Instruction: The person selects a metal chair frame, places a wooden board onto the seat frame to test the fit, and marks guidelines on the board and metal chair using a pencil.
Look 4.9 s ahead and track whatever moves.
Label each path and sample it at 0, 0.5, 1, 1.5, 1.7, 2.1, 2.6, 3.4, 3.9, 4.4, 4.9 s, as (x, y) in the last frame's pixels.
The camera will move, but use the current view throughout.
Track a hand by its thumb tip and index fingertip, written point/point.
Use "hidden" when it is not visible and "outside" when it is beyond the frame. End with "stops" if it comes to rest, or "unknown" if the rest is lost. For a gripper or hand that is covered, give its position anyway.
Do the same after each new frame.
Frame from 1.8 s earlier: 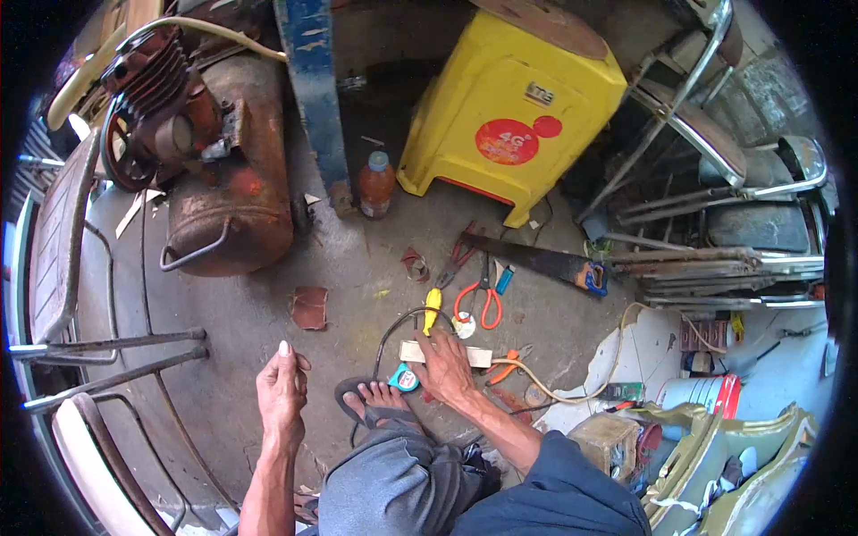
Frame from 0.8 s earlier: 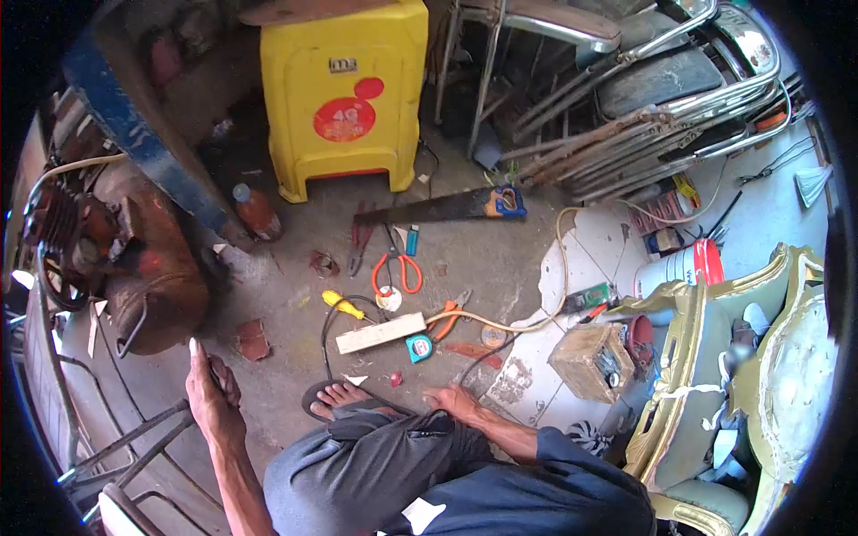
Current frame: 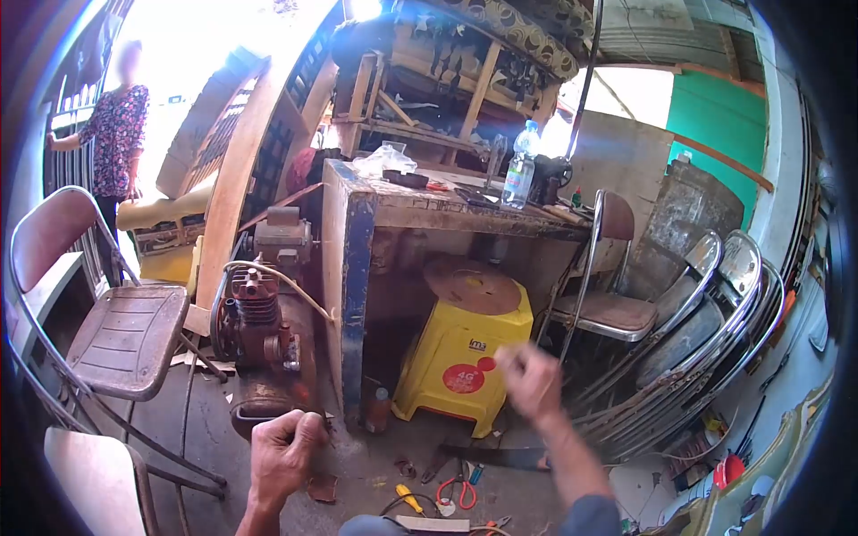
dark pencil with red tip: hidden hidden hidden (290, 404) (281, 409) (294, 423) (254, 432) (188, 443) (188, 444) (187, 444) (194, 458)
long steel machete: (563, 214) (563, 214) (544, 205) (556, 220) (558, 323) (418, 313) (133, 416) (138, 431) (126, 434) (181, 325) (139, 448)
left hand: (315, 414)/(323, 439) (306, 407)/(307, 409) (293, 415)/(296, 415) (288, 413)/(291, 413) (278, 417)/(285, 420) (295, 431)/(309, 435) (202, 427)/(204, 411) (187, 433)/(202, 443) (173, 440)/(182, 435) (179, 447)/(187, 444) (178, 435)/(191, 435)
right hand: (502, 352)/(511, 360) (564, 202)/(575, 197) (560, 217)/(574, 208) (571, 225)/(572, 233) (569, 336)/(567, 331) (439, 415)/(443, 391) (231, 418)/(241, 406) (204, 410)/(217, 404) (195, 426)/(209, 415) (233, 374)/(248, 371) (205, 436)/(209, 420)

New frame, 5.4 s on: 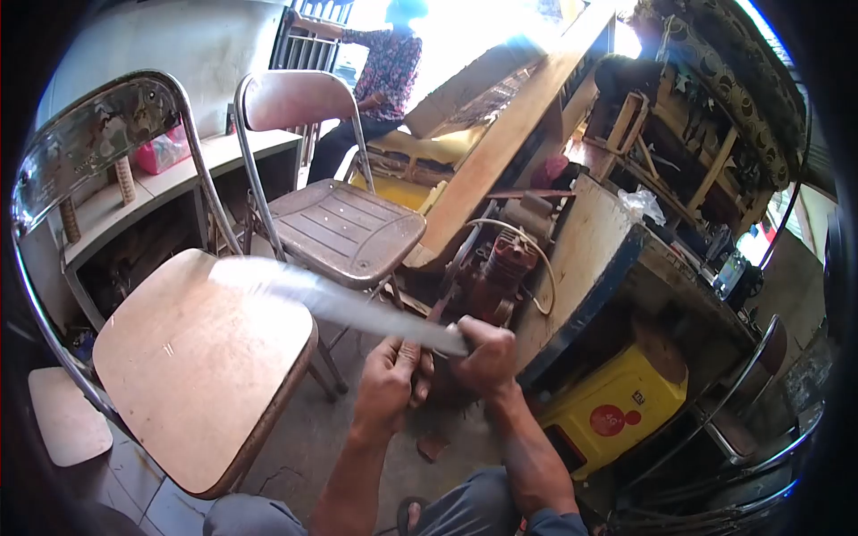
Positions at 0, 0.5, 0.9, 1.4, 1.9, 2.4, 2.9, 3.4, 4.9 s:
dark pencil with red tip: (427, 349) (426, 333) (427, 339) (424, 334) (417, 333) (424, 352) (421, 341) (427, 356) (406, 334)
long steel machete: (351, 306) (357, 331) (374, 269) (357, 330) (343, 327) (443, 274) (342, 342) (366, 316) (455, 455)
left hand: (417, 342)/(430, 353) (425, 345)/(436, 352) (424, 350)/(437, 356) (419, 344)/(425, 351) (409, 341)/(418, 353) (414, 354)/(427, 372) (414, 348)/(428, 363) (418, 351)/(437, 365) (405, 318)/(400, 308)
right hand: (452, 340)/(466, 339) (441, 336)/(454, 336) (457, 331)/(470, 338) (446, 334)/(461, 336) (444, 341)/(459, 343) (475, 316)/(484, 320) (433, 355)/(453, 350) (459, 342)/(475, 343) (410, 353)/(395, 344)

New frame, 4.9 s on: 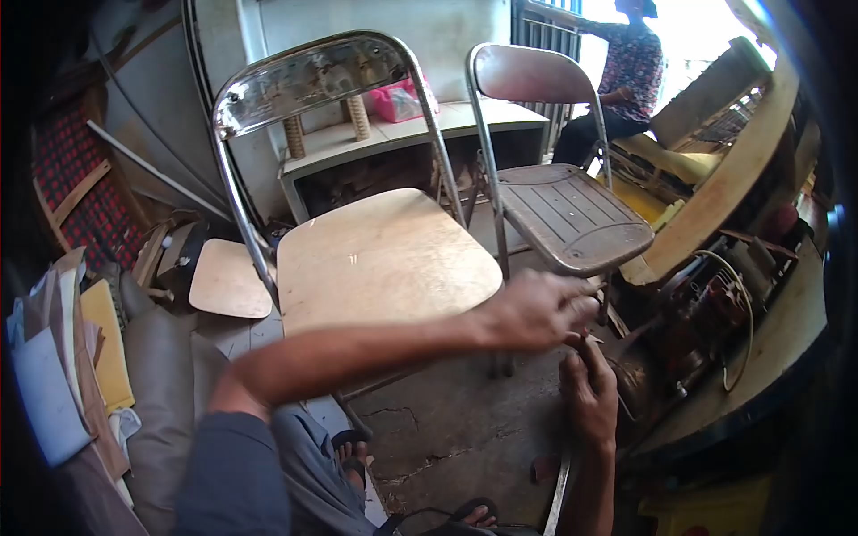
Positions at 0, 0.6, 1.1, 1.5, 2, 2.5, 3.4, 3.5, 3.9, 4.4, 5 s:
dark pencil with red tip: (581, 335) (515, 347) (504, 281) (510, 287) (515, 291) (514, 293) (517, 286) (517, 285) (515, 287) (480, 304) (445, 321)
light wooden seat board: (382, 268) (386, 270) (371, 265) (383, 282) (380, 283) (385, 287) (383, 289) (383, 289) (386, 284) (400, 289) (388, 279)
left hand: (584, 315)/(586, 304) (494, 277)/(501, 271) (488, 264)/(496, 259) (364, 193)/(369, 187) (351, 204)/(353, 206) (353, 204)/(356, 202) (351, 202)/(353, 204) (351, 202)/(352, 204) (391, 211)/(393, 203) (452, 285)/(462, 251) (450, 278)/(457, 250)
right hand: (573, 356)/(566, 341) (525, 348)/(520, 359) (492, 271)/(506, 266) (492, 277)/(504, 273) (498, 279)/(506, 275) (500, 280)/(506, 274) (497, 275)/(503, 273) (497, 274)/(502, 272) (497, 276)/(504, 273) (512, 297)/(505, 291) (445, 328)/(439, 311)

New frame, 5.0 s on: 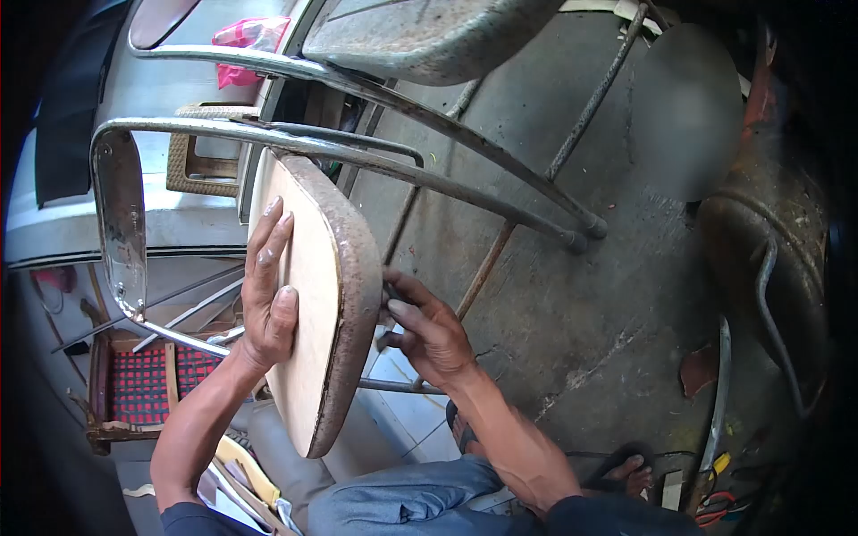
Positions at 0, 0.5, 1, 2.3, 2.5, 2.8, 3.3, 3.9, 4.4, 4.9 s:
dark pencil with red tip: (393, 293) (398, 311) (403, 331) (428, 349) (432, 351) (411, 363) (364, 388) (398, 395) (414, 398) (273, 390)
light wooden seat board: (298, 297) (295, 304) (285, 312) (280, 314) (279, 313) (265, 328) (247, 330) (226, 340) (142, 346) (140, 344)
chrome folding chair frame with bare backrest: (346, 275) (346, 275) (346, 275) (346, 275) (346, 275) (346, 275) (346, 275) (276, 261) (276, 249) (227, 273)
left hand: (290, 290)/(289, 217) (291, 291)/(290, 220) (292, 289)/(287, 222) (291, 290)/(286, 225) (289, 293)/(281, 257) (280, 295)/(275, 278) (349, 405)/(287, 346) (291, 404)/(241, 341) (180, 424)/(145, 358) (175, 400)/(147, 329)
right hand: (392, 312)/(378, 281) (354, 323)/(331, 304) (352, 358)/(339, 315) (415, 312)/(381, 287) (415, 335)/(385, 322) (371, 358)/(317, 338) (375, 378)/(301, 353) (457, 347)/(427, 322) (415, 401)/(409, 384) (228, 371)/(250, 371)

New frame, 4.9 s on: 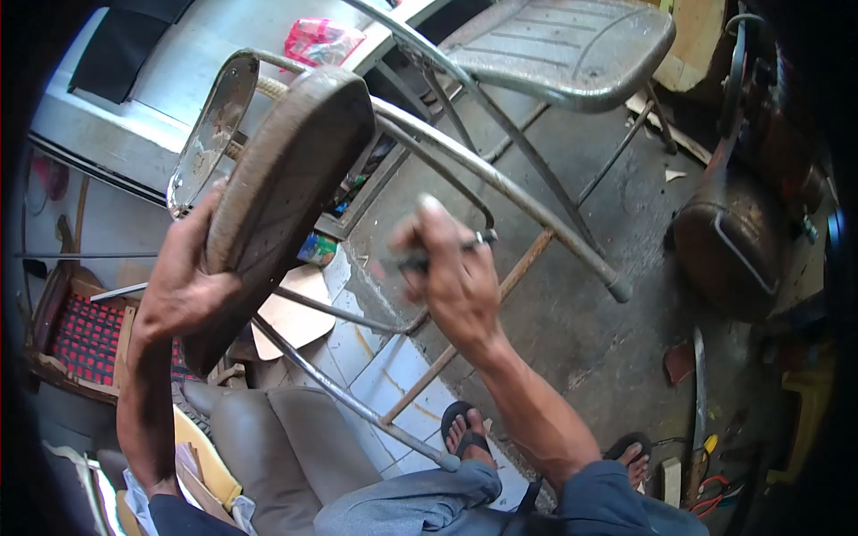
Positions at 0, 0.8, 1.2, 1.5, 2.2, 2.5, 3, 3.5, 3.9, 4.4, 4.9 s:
dark pencil with red tip: (442, 251) (355, 163) (354, 154) (354, 158) (247, 352) (242, 347) (240, 348) (286, 363) (460, 336) (300, 272) (296, 266)
light wooden seat board: (249, 180) (211, 197) (213, 195) hidden hidden hidden hidden hidden hidden hidden hidden
chrome folding chair frame with bare backrest: (295, 208) (265, 217) (265, 215) (266, 216) (283, 209) (283, 210) (284, 209) (281, 210) (283, 217) (264, 232) (262, 235)
left hand: (235, 277)/(246, 183) (226, 260)/(235, 169) (228, 258)/(236, 166) (230, 257)/(241, 167) (231, 252)/(240, 165) (229, 249)/(230, 163) (234, 250)/(241, 162) (232, 250)/(234, 162) (234, 250)/(236, 161) (211, 272)/(186, 179) (215, 260)/(188, 170)
right hand: (421, 210)/(395, 244) (319, 137)/(312, 134) (317, 134)/(311, 131) (311, 137)/(313, 126) (230, 349)/(225, 327) (229, 349)/(223, 325) (231, 353)/(224, 325) (280, 374)/(263, 352) (463, 346)/(453, 339) (304, 279)/(300, 270) (302, 274)/(297, 264)

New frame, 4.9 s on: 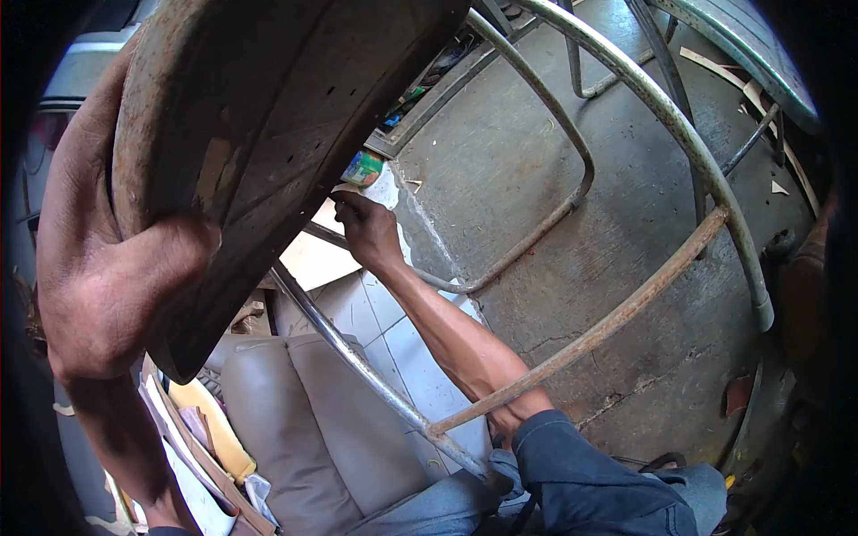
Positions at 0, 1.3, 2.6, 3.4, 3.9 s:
dark pencil with red tip: (335, 197) (331, 196) (439, 66) (428, 78) (445, 69)
chrome folding chair frame with bare backrest: (288, 154) (285, 156) (310, 120) (317, 108) (326, 99)
left hand: (171, 231)/(134, 63) (165, 224)/(132, 66) (182, 223)/(137, 64) (178, 231)/(148, 60) (178, 242)/(169, 64)
right hand: (343, 209)/(336, 194) (338, 206)/(332, 192) (435, 64)/(436, 56) (439, 67)/(435, 51) (456, 82)/(457, 71)

